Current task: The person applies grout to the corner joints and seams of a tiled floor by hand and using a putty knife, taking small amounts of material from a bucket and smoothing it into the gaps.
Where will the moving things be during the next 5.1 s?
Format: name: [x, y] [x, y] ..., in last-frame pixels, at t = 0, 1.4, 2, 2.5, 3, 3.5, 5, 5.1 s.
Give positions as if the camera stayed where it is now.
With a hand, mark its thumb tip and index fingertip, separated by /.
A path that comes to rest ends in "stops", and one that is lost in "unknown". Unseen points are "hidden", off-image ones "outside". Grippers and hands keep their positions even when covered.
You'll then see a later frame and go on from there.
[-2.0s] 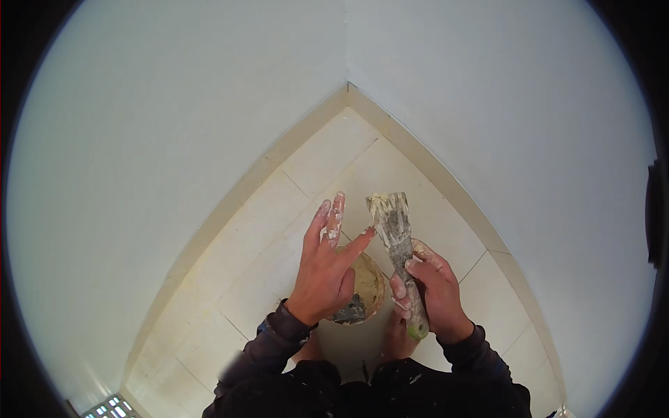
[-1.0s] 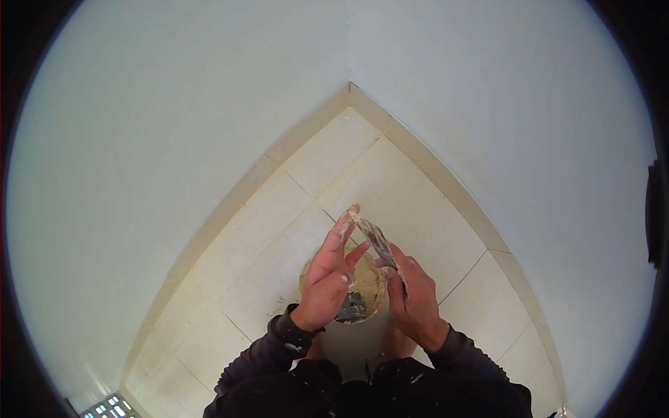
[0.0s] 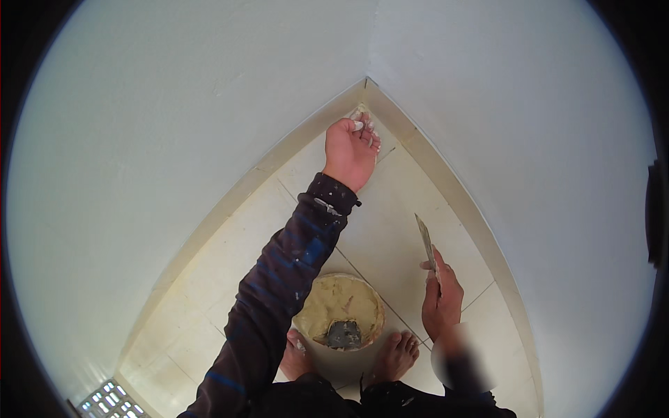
grout-smeared putty knife: [432, 259] [432, 250] [432, 258] [428, 255] [422, 279] [424, 286] [436, 260] [435, 258]
left hand: [356, 128]/[362, 117] [384, 121]/[367, 89] [369, 124]/[364, 85] [366, 125]/[362, 86] [358, 165]/[361, 140] [322, 322]/[333, 304] [369, 112]/[368, 107] [367, 113]/[366, 107]
right hand: [436, 276]/[435, 246] [435, 265]/[431, 237] [434, 273]/[431, 246] [430, 266]/[428, 244] [424, 290]/[421, 269] [425, 295]/[422, 278] [436, 271]/[433, 255] [435, 269]/[433, 253]

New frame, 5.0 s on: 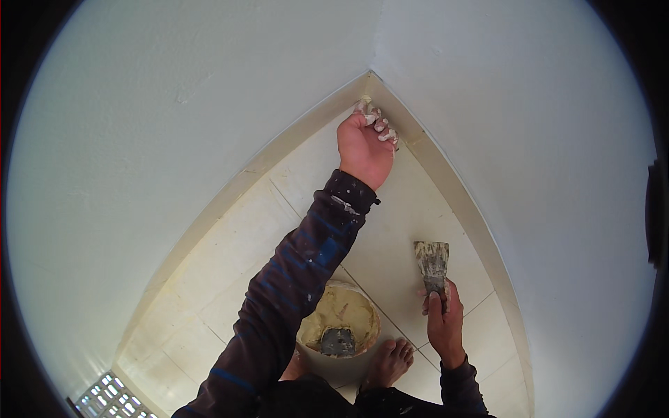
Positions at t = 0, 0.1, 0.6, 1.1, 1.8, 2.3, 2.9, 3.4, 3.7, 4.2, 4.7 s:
grout-smeared putty knife: [435, 284] [434, 282] [431, 290] [434, 286] [432, 287] [431, 290] [433, 283] [433, 294] [438, 304] [452, 357] [461, 365]
left hand: [368, 115]/[366, 109] [365, 116]/[364, 109] [371, 107]/[368, 98] [370, 132]/[359, 99] [362, 132]/[363, 87] [357, 140]/[361, 102] [375, 134]/[362, 108] [391, 157]/[379, 134] [387, 171]/[379, 148] [396, 192]/[406, 165] [383, 217]/[409, 197]
right hand: [435, 296]/[433, 278] [434, 294]/[432, 276] [432, 301]/[431, 283] [435, 298]/[433, 281] [433, 299]/[430, 281] [432, 300]/[429, 284] [435, 294]/[431, 277] [434, 304]/[431, 287] [439, 316]/[439, 296] [451, 367]/[454, 346] [459, 375]/[461, 356]

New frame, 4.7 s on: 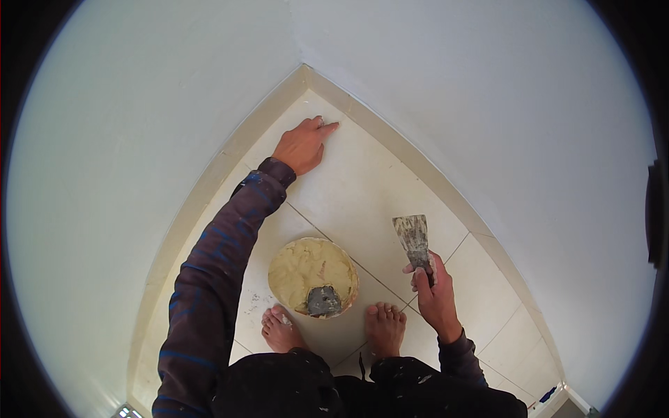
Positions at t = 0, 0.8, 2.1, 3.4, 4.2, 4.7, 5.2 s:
grout-smeared putty knife: [420, 260] [428, 273] [469, 290] [461, 268] [356, 173] [395, 224] [466, 353]
left hand: [316, 143]/[333, 126] [284, 161]/[309, 151] [383, 215]/[376, 194] [370, 153]/[364, 132] [313, 314]/[306, 286] [330, 355]/[320, 329] [399, 347]/[437, 315]
right hand: [421, 270]/[418, 251] [428, 285]/[426, 267] [466, 299]/[469, 278] [455, 281]/[457, 260] [358, 169]/[355, 164] [398, 223]/[395, 211] [475, 355]/[457, 351]

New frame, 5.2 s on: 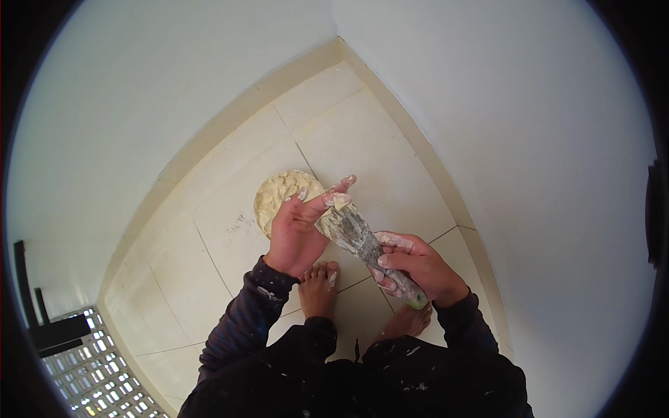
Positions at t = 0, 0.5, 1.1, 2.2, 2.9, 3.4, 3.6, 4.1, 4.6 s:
grout-smeared putty knife: [372, 254] [417, 239] [397, 230] [424, 172] [433, 240] [448, 250] [452, 254] [464, 262] [435, 183]
left hand: [298, 193]/[348, 187] [316, 202]/[357, 202] [334, 197]/[364, 200] [310, 154]/[328, 154] [370, 96]/[371, 79] [395, 126]/[397, 106] [407, 145]/[410, 123] [429, 202]/[436, 181] [384, 187]/[385, 166]
right hand: [382, 260]/[364, 249] [419, 251]/[405, 228] [404, 250]/[397, 223] [421, 191]/[419, 174] [431, 250]/[431, 238] [447, 258]/[448, 248] [450, 262]/[451, 252] [462, 270]/[462, 259] [440, 200]/[439, 183]

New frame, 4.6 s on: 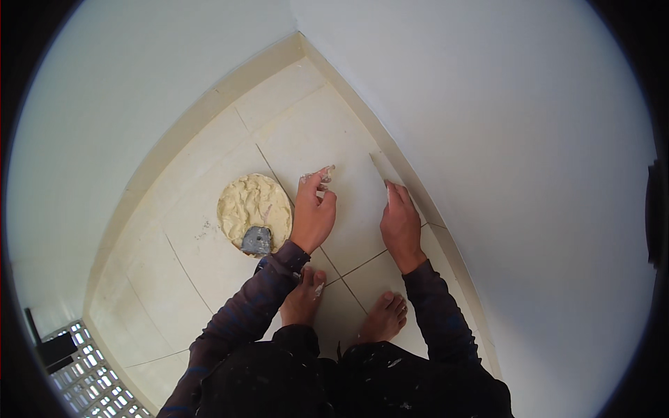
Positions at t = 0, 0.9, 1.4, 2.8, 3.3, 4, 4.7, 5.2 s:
grout-smeared putty knife: [388, 183] [444, 265] [440, 275] [420, 272] [432, 286] [443, 299] [455, 314] [450, 311]
left hand: [329, 193]/[329, 170] [400, 197]/[398, 166] [390, 187]/[384, 153] [358, 145]/[359, 120] [404, 224]/[411, 199] [392, 187]/[389, 161] [420, 225]/[420, 195] [414, 213]/[410, 183]
right hand: [394, 202]/[392, 183] [442, 273]/[439, 266] [439, 282]/[435, 278] [418, 281]/[416, 277] [432, 294]/[428, 289] [442, 307]/[440, 302] [452, 321]/[451, 315] [450, 319]/[446, 315]

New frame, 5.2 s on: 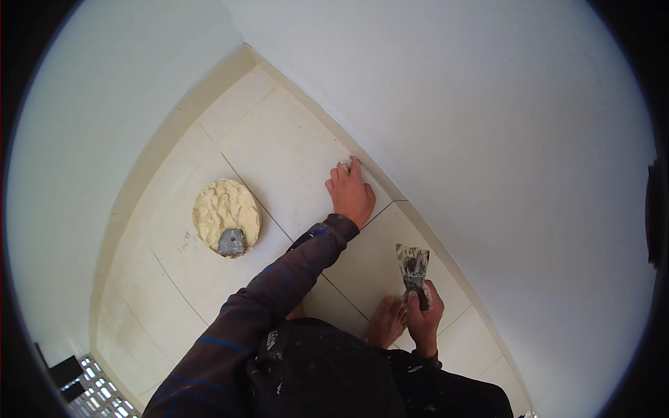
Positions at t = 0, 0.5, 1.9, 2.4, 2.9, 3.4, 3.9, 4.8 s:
grout-smeared putty knife: [414, 284] [406, 293] [443, 342] [466, 310] [468, 330] [449, 304] [453, 325] [421, 279]
left hand: [362, 190]/[354, 161] [340, 264]/[352, 243] [239, 244]/[233, 251] [228, 279]/[235, 274] [273, 352]/[285, 349] [270, 359]/[282, 356] [269, 370]/[278, 364] [293, 352]/[303, 351]
right hand: [415, 293]/[411, 289] [403, 301]/[399, 292] [444, 348]/[442, 337] [465, 319]/[469, 308] [467, 338]/[468, 324] [449, 315]/[448, 300] [454, 333]/[452, 320] [425, 293]/[424, 278]

